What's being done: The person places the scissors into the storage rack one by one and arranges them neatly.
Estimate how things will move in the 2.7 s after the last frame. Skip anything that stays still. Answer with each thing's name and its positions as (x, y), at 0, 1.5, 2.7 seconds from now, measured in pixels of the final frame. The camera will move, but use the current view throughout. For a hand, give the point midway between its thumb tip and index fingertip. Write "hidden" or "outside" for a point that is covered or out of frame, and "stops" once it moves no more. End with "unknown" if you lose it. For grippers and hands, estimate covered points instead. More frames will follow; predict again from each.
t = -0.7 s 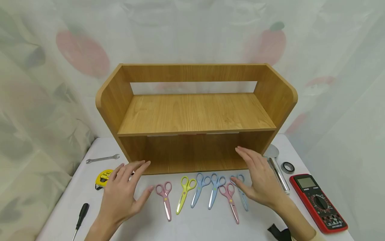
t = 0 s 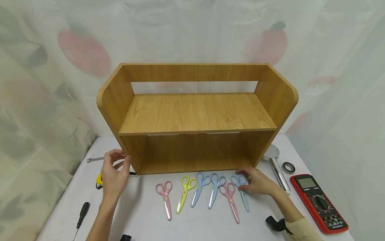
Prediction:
light blue scissors: (242, 191) (262, 209) (155, 116)
right hand: (233, 182) (252, 199) (156, 113)

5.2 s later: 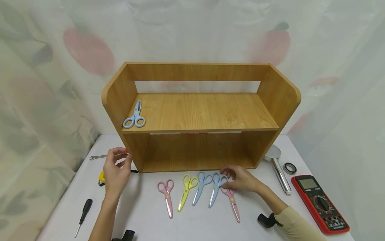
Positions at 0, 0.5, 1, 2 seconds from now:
light blue scissors: (216, 188) (220, 198) (206, 182) (161, 113)
right hand: (217, 181) (220, 199) (211, 189) (154, 121)

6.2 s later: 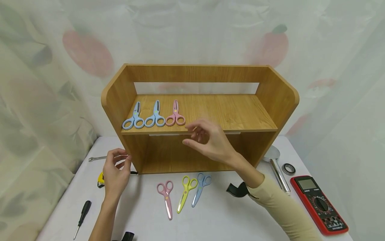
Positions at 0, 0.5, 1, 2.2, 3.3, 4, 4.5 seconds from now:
light blue scissors: (200, 188) (200, 188) (202, 189) (207, 198) (193, 113) stops
right hand: (182, 138) (199, 182) (204, 186) (210, 203) (189, 120) (187, 171) (186, 187)

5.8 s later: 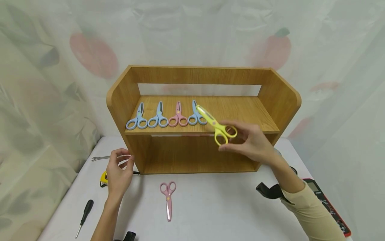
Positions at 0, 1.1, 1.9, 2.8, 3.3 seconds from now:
yellow scissors: (218, 127) (216, 115) stops
pink scissors: (168, 199) (168, 199) (169, 199) (183, 212) (209, 148)
right hand: (215, 139) (213, 124) (167, 191) (186, 216) (207, 162)

